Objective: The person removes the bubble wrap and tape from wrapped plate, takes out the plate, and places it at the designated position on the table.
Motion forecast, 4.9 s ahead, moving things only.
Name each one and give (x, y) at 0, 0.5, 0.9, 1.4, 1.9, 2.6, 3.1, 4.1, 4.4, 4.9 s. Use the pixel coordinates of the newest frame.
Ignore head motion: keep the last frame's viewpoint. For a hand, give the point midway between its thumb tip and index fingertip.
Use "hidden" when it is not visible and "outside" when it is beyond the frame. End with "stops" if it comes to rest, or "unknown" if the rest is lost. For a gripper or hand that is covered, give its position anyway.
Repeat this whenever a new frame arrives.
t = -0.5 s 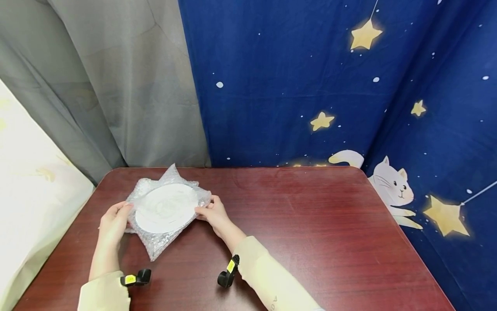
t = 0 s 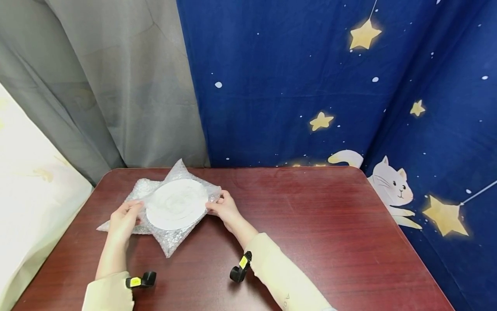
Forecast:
white plate with blue rim: (177, 204) (191, 201) (208, 201) (228, 203) (245, 207) (255, 211) stops
clear bubble wrap sheet: (176, 206) (191, 203) (208, 203) (228, 205) (245, 210) (256, 213) stops
left hand: (136, 202) (151, 200) (169, 200) (191, 201) (210, 204) (221, 212) stops
right hand: (203, 200) (218, 196) (235, 194) (255, 198) (271, 203) (281, 206) (282, 206) (288, 204) (290, 205) (280, 211)

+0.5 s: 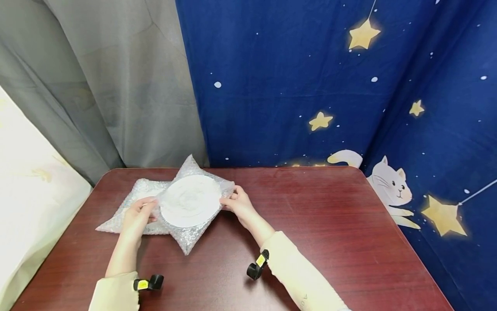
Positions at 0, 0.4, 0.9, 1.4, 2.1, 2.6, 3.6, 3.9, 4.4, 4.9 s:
white plate with blue rim: (190, 200) (207, 200) (228, 202) (244, 207) (254, 210) stops
clear bubble wrap sheet: (190, 203) (207, 203) (228, 205) (244, 210) (255, 213) stops
left hand: (150, 200) (168, 199) (191, 200) (209, 204) (220, 211) stops
right hand: (218, 196) (234, 194) (254, 198) (270, 202) (280, 206) (281, 205) (287, 204) (289, 205) (279, 211) (275, 217)

